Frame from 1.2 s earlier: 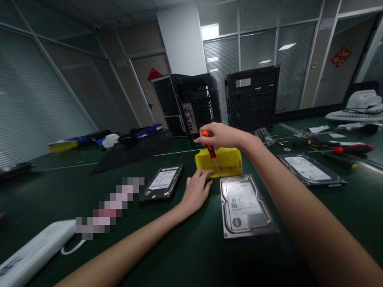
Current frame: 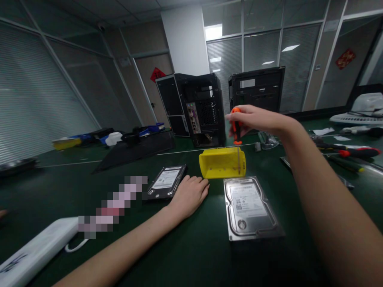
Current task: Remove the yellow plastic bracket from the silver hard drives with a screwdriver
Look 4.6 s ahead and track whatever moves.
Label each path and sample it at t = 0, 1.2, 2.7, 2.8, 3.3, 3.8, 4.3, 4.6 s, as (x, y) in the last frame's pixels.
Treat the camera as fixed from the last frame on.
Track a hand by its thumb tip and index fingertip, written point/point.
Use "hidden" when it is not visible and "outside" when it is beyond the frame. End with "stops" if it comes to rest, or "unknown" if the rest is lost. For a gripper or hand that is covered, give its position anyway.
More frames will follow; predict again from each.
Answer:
orange and black screwdriver: (238, 136) (254, 170) (298, 253) (298, 254) (297, 252) (300, 253) stops
silver hard drive: (250, 208) (250, 208) (235, 216) stops
left hand: (210, 187)/(208, 187) (209, 189)/(208, 188) (227, 179)/(224, 177) (236, 178)/(236, 174) (249, 183)/(251, 179) (247, 184)/(250, 181) stops
right hand: (226, 120)/(230, 126) (248, 174)/(255, 174) (256, 259)/(249, 199) (256, 258)/(252, 198) (255, 254)/(249, 198) (256, 254)/(252, 198) (259, 254)/(253, 197) (260, 254)/(255, 198)

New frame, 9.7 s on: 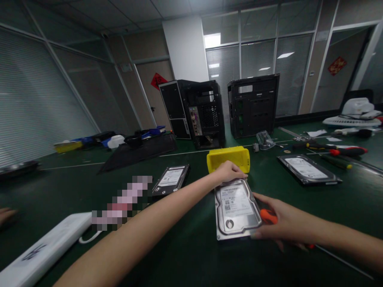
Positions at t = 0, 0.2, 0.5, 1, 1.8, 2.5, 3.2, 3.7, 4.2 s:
orange and black screwdriver: (294, 234) (295, 234) (295, 235) (298, 225) (270, 148) (245, 148) stops
left hand: (247, 177)/(244, 178) (247, 177)/(244, 178) (247, 170)/(245, 178) (241, 168)/(244, 174) (213, 180)/(218, 176) (215, 183)/(220, 179) stops
right hand: (257, 237)/(253, 192) (258, 237)/(253, 192) (259, 237)/(253, 191) (260, 215)/(253, 192) (268, 137)/(265, 128) (239, 138)/(240, 133) (233, 142)/(239, 142) (239, 138)/(236, 141) (236, 135)/(233, 139)

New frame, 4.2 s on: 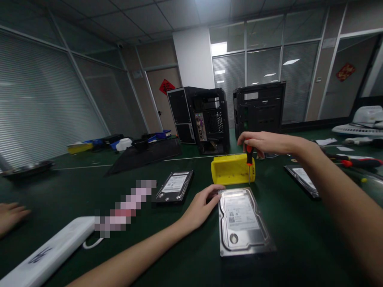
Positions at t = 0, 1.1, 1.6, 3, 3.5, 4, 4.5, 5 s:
right hand: (242, 143)/(239, 147) (237, 144)/(243, 151) (239, 141)/(243, 151) (240, 141)/(242, 151) (237, 147)/(241, 153) (236, 145)/(239, 153) (234, 150)/(239, 153) (234, 149)/(243, 152)

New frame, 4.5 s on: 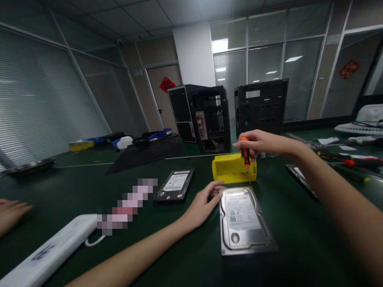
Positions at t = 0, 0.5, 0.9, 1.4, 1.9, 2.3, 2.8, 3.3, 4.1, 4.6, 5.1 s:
right hand: (237, 149)/(242, 152) (237, 148)/(245, 151) (238, 150)/(246, 151) (237, 148)/(242, 149) (242, 146)/(249, 151) (241, 147)/(242, 148) (241, 142)/(247, 150) (240, 147)/(244, 151) (246, 146)/(246, 151) (243, 147)/(246, 150) (246, 145)/(247, 149)

